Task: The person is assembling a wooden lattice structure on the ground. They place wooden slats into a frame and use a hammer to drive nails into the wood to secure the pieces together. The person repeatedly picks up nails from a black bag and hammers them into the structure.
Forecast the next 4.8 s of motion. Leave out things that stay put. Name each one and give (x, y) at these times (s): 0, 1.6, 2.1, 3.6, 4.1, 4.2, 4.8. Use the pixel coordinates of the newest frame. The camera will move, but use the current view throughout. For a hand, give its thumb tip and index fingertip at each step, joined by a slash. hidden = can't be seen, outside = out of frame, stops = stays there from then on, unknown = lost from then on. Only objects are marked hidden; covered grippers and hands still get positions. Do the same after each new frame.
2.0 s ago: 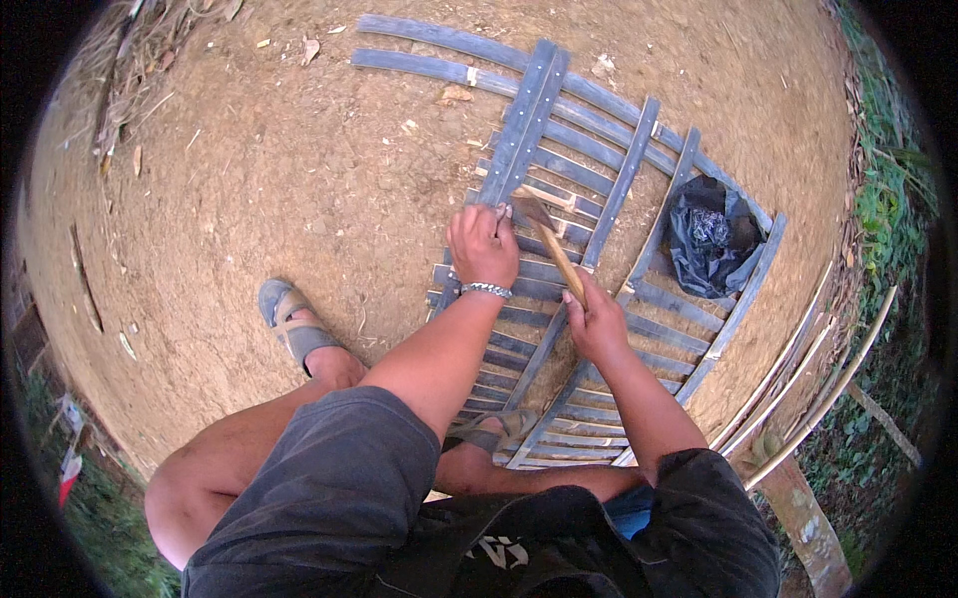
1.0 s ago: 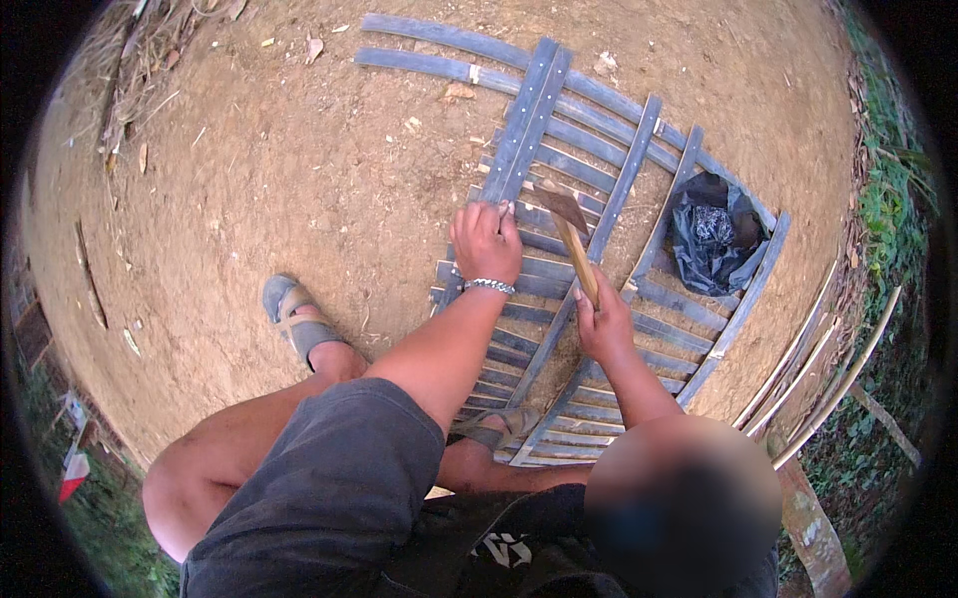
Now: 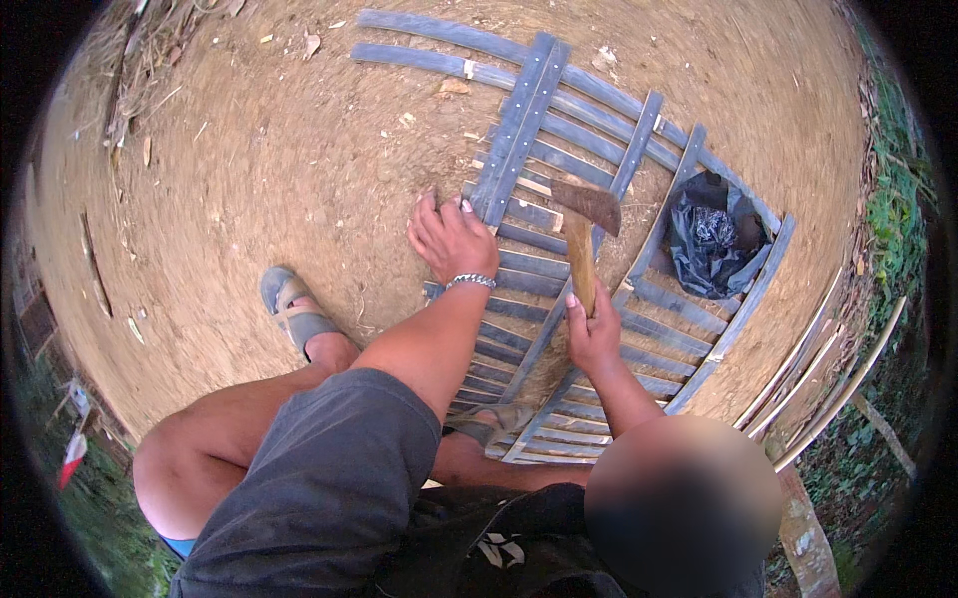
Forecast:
hatchet with wooden handle: (581, 245) (556, 253) (563, 261) (554, 238) (541, 246) (587, 256) (663, 422)
left hand: (465, 208)/(452, 197) (467, 213)/(459, 201) (467, 209)/(459, 197) (468, 204)/(459, 189) (468, 209)/(459, 196) (467, 208)/(456, 196) (599, 248)/(608, 231)
right hand: (570, 298)/(583, 272) (556, 306)/(567, 275) (554, 302)/(564, 268) (559, 293)/(567, 269) (562, 297)/(571, 274) (580, 304)/(592, 284) (627, 434)/(632, 430)

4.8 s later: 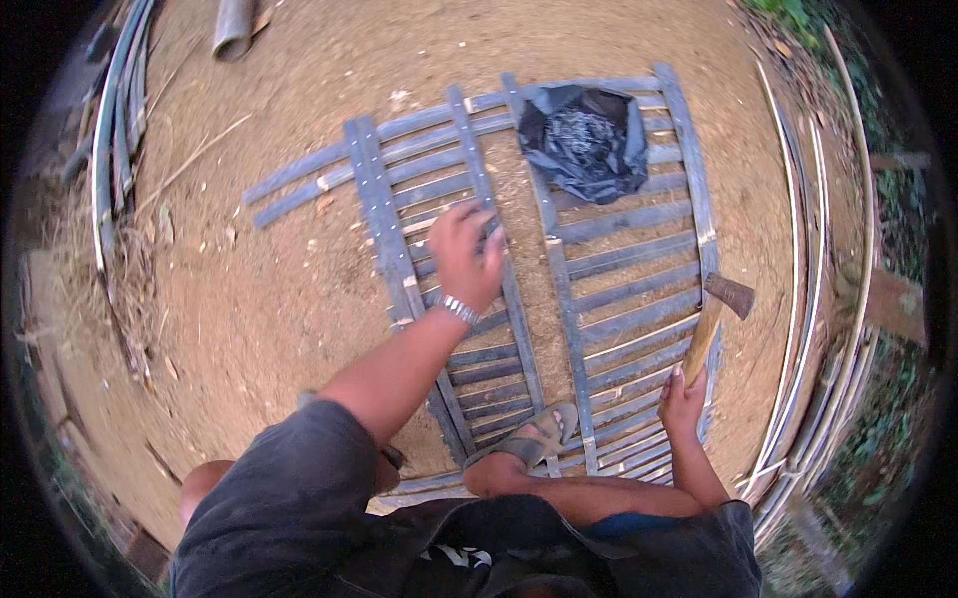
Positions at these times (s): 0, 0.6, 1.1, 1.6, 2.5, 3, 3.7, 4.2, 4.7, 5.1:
hatchet with wooden handle: (705, 332) (696, 395) (678, 392) (669, 366) (506, 253) (478, 251) (494, 276) (461, 281) (448, 270) (446, 268)
small metal nail: hidden hidden hidden (526, 153) (480, 329) (469, 334) (397, 261) stops
left hand: (495, 232)/(487, 215) (556, 124)/(560, 122) (550, 116)/(562, 112) (526, 162)/(524, 146) (473, 327)/(467, 319) (468, 342)/(468, 337) (402, 261)/(392, 263) stops
right hand: (677, 368)/(682, 361) (663, 427)/(669, 415) (649, 430)/(654, 419) (639, 409)/(645, 402) (490, 334)/(502, 319) (473, 333)/(487, 309) (484, 348)/(496, 331) (475, 332)/(480, 305) (479, 311)/(471, 279) (482, 311)/(469, 278)

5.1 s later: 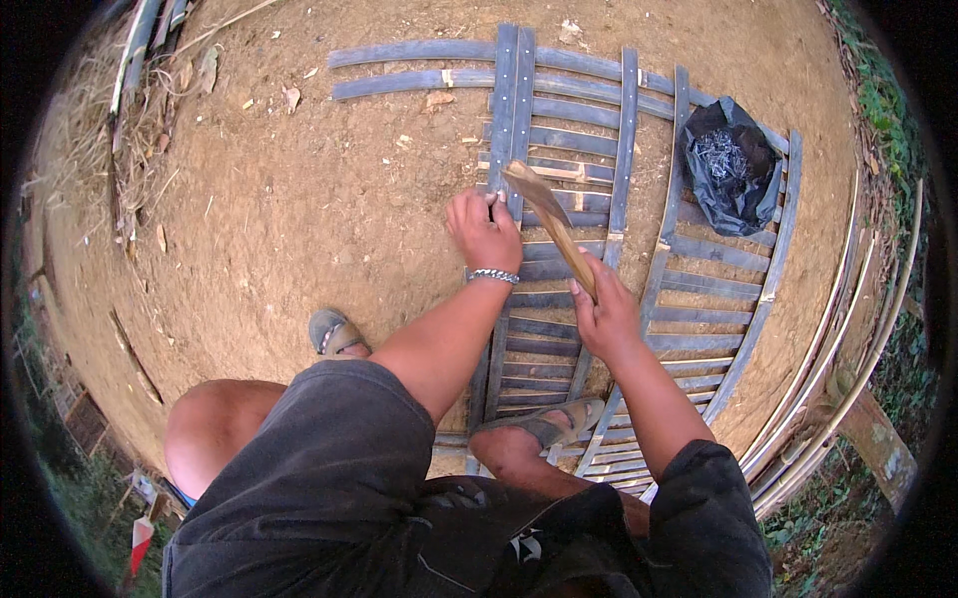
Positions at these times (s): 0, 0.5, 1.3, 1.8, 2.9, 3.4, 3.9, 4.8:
hatchet with wooden handle: (555, 227) (550, 233) (568, 238) (541, 232) (558, 230) (543, 243) (604, 240) (649, 434)
left hand: (500, 201)/(494, 201) (501, 203)/(494, 202) (456, 206)/(433, 196) (457, 209)/(435, 196) (459, 207)/(436, 194) (459, 209)/(438, 196) (461, 206)/(439, 194) (707, 159)/(710, 145)
right hand: (576, 286)/(579, 249) (579, 291)/(578, 256) (579, 287)/(586, 254) (570, 288)/(572, 252) (561, 291)/(571, 262) (554, 290)/(564, 260) (601, 298)/(614, 268) (621, 459)/(627, 454)

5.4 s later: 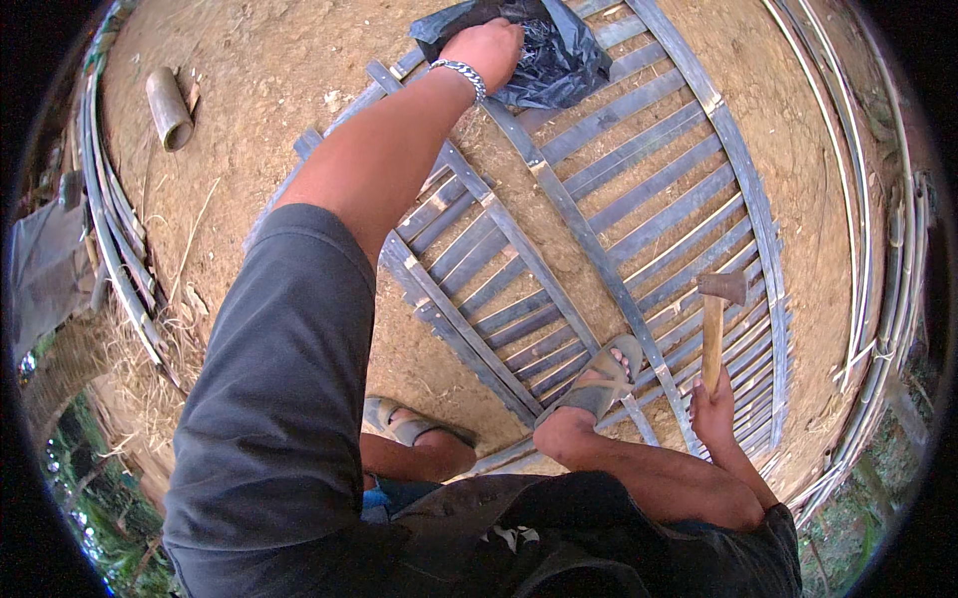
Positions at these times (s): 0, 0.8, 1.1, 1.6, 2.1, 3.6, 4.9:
hatchet with wooden handle: (713, 332) (526, 126) (496, 129) (512, 145) (516, 151) (552, 176) (549, 188)
small metal nail: hidden (340, 249) (411, 285) (412, 280) (410, 282) (455, 253) (482, 200)
left hand: (510, 46)/(508, 44) (352, 246)/(354, 238) (419, 285)/(406, 270) (422, 281)/(404, 264) (421, 283)/(401, 266) (463, 253)/(458, 246) (479, 203)/(473, 199)
right hand: (697, 382)/(703, 368) (529, 188)/(540, 172) (501, 180)/(513, 165) (503, 193)/(512, 175) (504, 194)/(511, 176) (521, 213)/(534, 205) (518, 224)/(530, 221)

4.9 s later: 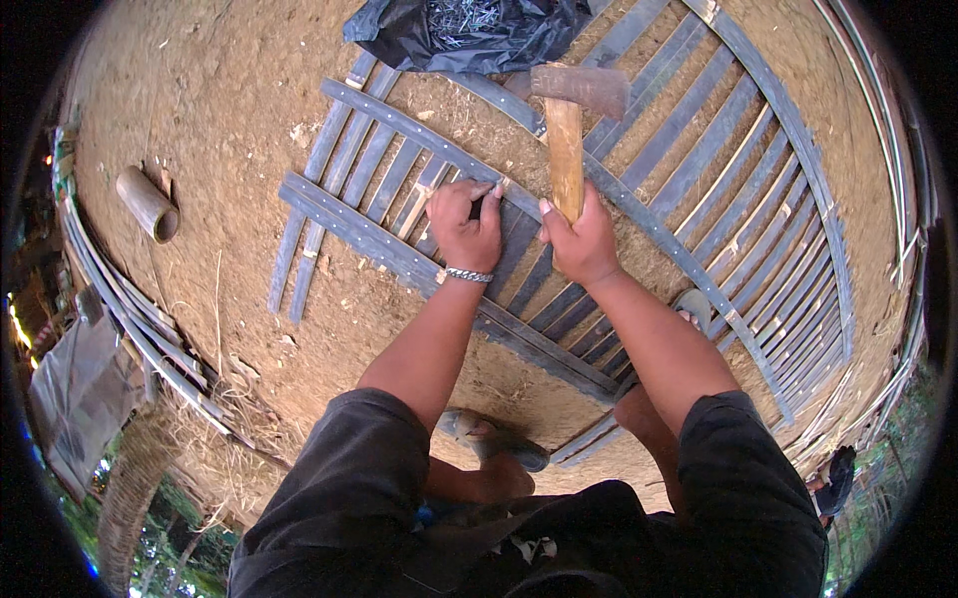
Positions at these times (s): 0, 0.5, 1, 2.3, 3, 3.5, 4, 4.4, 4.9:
hatchet with wooden handle: (564, 152) (568, 153) (614, 164) (494, 116) (728, 164) (647, 247) (559, 224) stops
right hand: (543, 203)/(555, 194) (544, 203)/(555, 192) (586, 218)/(594, 205) (507, 177)/(519, 157) (712, 234)/(728, 220) (651, 304)/(660, 274) (574, 267)/(580, 227) stops

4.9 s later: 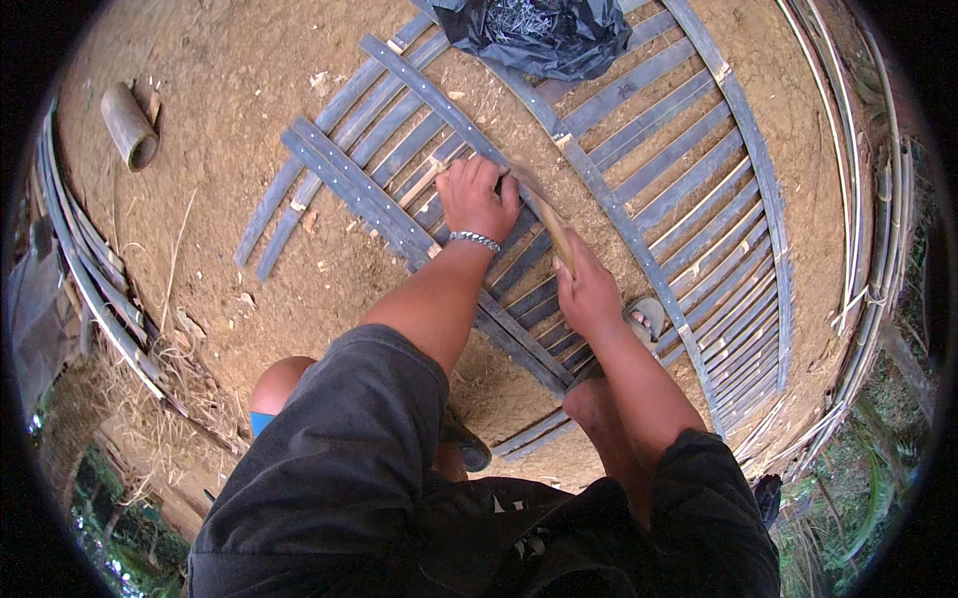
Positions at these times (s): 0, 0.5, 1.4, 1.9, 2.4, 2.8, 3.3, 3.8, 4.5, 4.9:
hatchet with wooden handle: (549, 223) (557, 223) (603, 186) (606, 182) (634, 203) (575, 208) (588, 175) (576, 163) (577, 153) (581, 156)
left hand: (510, 178)/(501, 173) (507, 180)/(499, 174) (509, 175)/(500, 170) (563, 217)/(571, 205) (606, 198)/(608, 166) (610, 211)/(610, 167) (624, 224)/(624, 176) (629, 238)/(630, 184) stops
right hand: (562, 263)/(571, 226) (563, 264)/(571, 226) (574, 211)/(585, 194) (576, 211)/(589, 193) (605, 236)/(605, 221) (609, 252)/(605, 221) (634, 198)/(616, 171) (636, 163)/(606, 140) stops

